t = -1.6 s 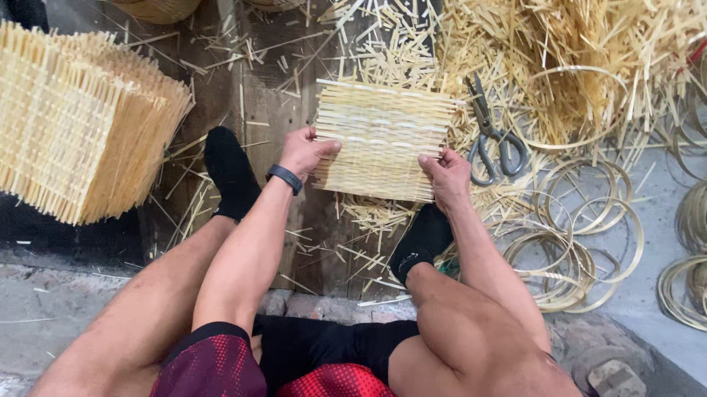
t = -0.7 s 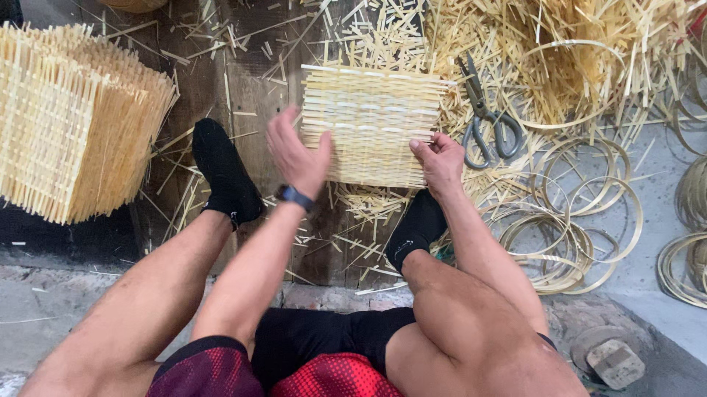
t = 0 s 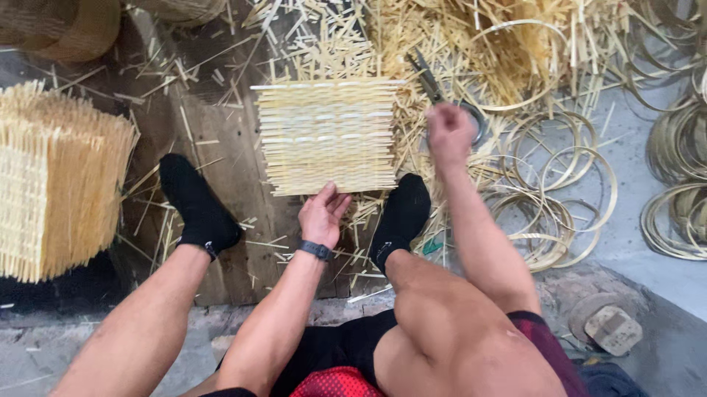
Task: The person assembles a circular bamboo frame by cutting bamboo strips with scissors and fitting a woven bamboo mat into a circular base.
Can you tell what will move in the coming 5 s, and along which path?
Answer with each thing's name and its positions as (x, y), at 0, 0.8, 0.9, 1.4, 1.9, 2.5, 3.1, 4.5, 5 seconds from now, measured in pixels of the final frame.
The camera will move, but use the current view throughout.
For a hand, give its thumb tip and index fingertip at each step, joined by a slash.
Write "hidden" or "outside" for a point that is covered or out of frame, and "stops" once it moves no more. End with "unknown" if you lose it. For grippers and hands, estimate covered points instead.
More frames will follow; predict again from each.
bamboo hoop: (515, 64) (486, 163) (427, 214) (371, 225) (345, 150) (338, 149) (338, 123) (343, 125) (337, 127)
left hand: (330, 186)/(329, 188) (369, 125)/(378, 141) (347, 102)/(388, 143) (269, 151)/(308, 197) (263, 107)/(272, 129) (266, 104)/(269, 130) (288, 122)/(283, 119) (297, 125)/(290, 120) (301, 113)/(293, 103)
right hand: (430, 115)/(435, 110) (489, 104)/(492, 98) (414, 160)/(420, 149) (324, 191)/(328, 168) (411, 100)/(391, 123) (392, 95)/(406, 134) (379, 120)/(383, 116) (386, 126)/(392, 122) (336, 160)/(343, 109)

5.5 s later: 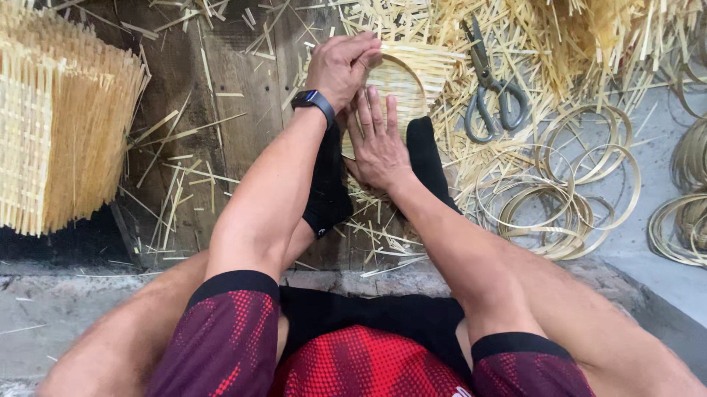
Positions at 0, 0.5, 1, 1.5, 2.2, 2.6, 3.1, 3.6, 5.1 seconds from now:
woven bamboo mat: (387, 94) (392, 94) (393, 94) (373, 107) (400, 70) (346, 107) (347, 104) (351, 99) (363, 113)
bamboo hoop: (381, 105) (384, 103) (381, 106) (372, 109) (394, 76) (346, 110) (347, 106) (350, 103) (363, 113)
large metal scissors: (488, 84) (488, 84) (488, 84) (488, 84) (488, 84) (472, 91) (502, 159) (536, 43) (424, 102)
round wooden mold: hidden hidden hidden hidden (384, 100) (343, 110) (346, 106) (349, 102) (363, 113)
left hand: (377, 54)/(375, 43) (377, 55)/(379, 41) (375, 57)/(381, 43) (373, 45)/(373, 48) (374, 86)/(376, 65) (328, 151)/(334, 133) (375, 114)/(343, 68) (380, 113)/(346, 64) (377, 144)/(381, 88)
right hand: (342, 161)/(350, 105) (343, 156)/(348, 105) (343, 161)/(346, 108) (385, 50)/(385, 50) (607, 99)/(612, 100) (473, 132)/(500, 108) (501, 175)/(506, 166) (518, 62)/(533, 70) (439, 115)/(453, 101)

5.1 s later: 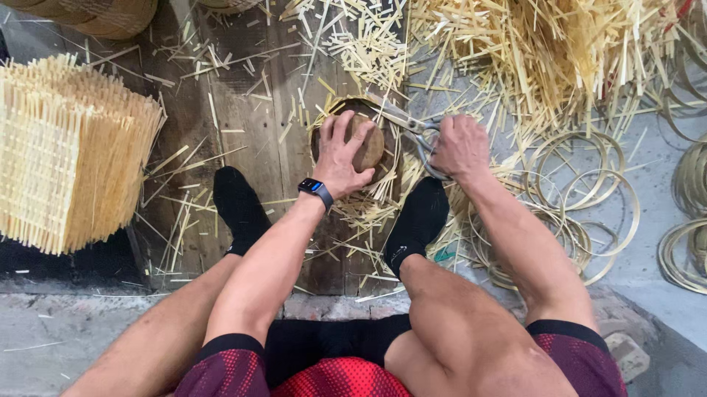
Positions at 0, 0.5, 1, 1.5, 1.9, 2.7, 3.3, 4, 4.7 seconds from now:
large metal scissors: (418, 130) (416, 130) (418, 125) (429, 130) (420, 124) (434, 126) (424, 123) (438, 125) (474, 92)
left hand: (371, 171)/(370, 121) (378, 172)/(368, 114) (378, 173)/(373, 121) (367, 183)/(382, 131) (377, 174)/(378, 122) (379, 170)/(368, 113) (379, 162)/(377, 110) (362, 174)/(389, 141) (355, 103)/(347, 95)
right hand: (434, 142)/(448, 128) (436, 149)/(455, 132) (445, 135)/(454, 126) (451, 141)/(455, 123) (425, 144)/(456, 114) (445, 136)/(462, 128) (432, 138)/(458, 117) (451, 137)/(467, 137) (452, 132)/(473, 112)

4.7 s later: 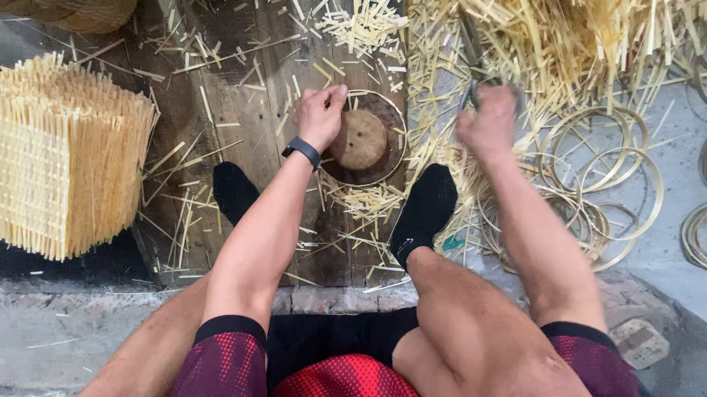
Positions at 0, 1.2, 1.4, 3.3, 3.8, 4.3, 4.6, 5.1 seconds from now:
woven bamboo mat: (361, 138) (363, 143) (366, 137) (323, 22) (257, 2) outside hidden hidden
bamboo hoop: (361, 138) (363, 143) (366, 137) (322, 22) hidden hidden hidden hidden
large metal scissors: (477, 75) (471, 89) stops
round wooden mold: (360, 138) (363, 142) (364, 135) (380, 152) (362, 144) (367, 144) (388, 131) (386, 107)
left hand: (350, 94)/(342, 86) (325, 140)/(321, 136) (327, 147)/(323, 143) (302, 88)/(312, 78) unknown
right hand: (455, 118)/(477, 96) (405, 147)/(405, 151) (407, 153)/(403, 155) (415, 148)/(403, 145) (415, 143)/(396, 153) (395, 154)/(393, 160) (391, 153)/(380, 160) (411, 155)/(408, 159)

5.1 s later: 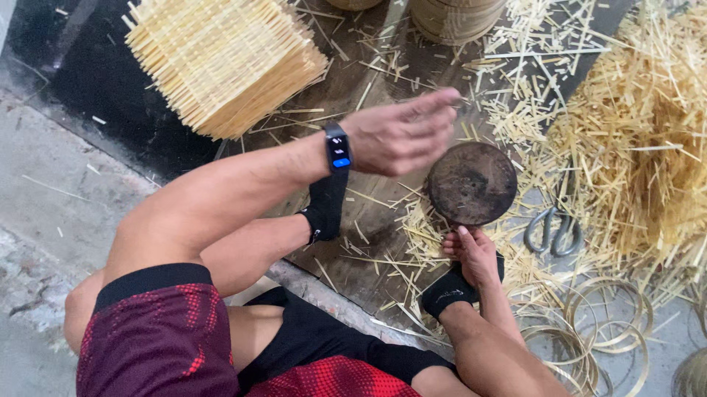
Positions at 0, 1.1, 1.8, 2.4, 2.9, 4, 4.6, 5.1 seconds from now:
woven bamboo mat: (210, 50) (210, 50) (210, 50) (210, 50) (215, 54) (466, 186) (452, 183) (446, 181)
left hand: (434, 149)/(440, 143) (451, 154)/(450, 144) (416, 134)/(416, 126) (339, 89)/(335, 86) (268, 100)/(243, 38) (429, 184)/(437, 160) (414, 170)/(410, 156) (416, 160)/(396, 127)
right hand: (463, 230)/(455, 231) (412, 219)/(416, 182) (460, 211)/(476, 179) (477, 252)/(481, 247) (478, 250)/(481, 247) (484, 209)/(494, 200) (484, 208)/(493, 202) (570, 287)/(580, 291)

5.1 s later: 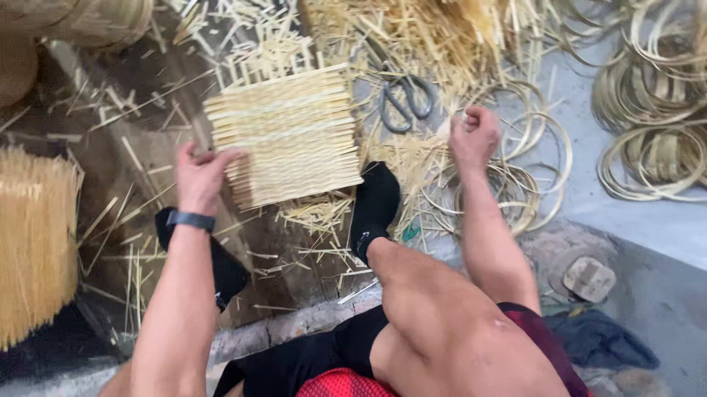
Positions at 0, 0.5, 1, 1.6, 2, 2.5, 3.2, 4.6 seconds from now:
bamboo hoop: (470, 174) (469, 164) (345, 178) (336, 210) (300, 156) (319, 199) (269, 141) (287, 142)
left hand: (235, 153)/(194, 140) (201, 139)/(176, 132) (290, 123)/(303, 129) (266, 121)/(296, 174) (191, 130)/(234, 128) (241, 139)/(248, 168) (188, 134)/(201, 135) (242, 152)/(236, 148)
right hand: (455, 118)/(465, 113) (501, 133)/(504, 128) (342, 188)/(345, 162) (299, 167)/(292, 163) (373, 95)/(351, 115) (374, 119)/(363, 154) (334, 123)/(338, 111) (326, 120)/(332, 115)

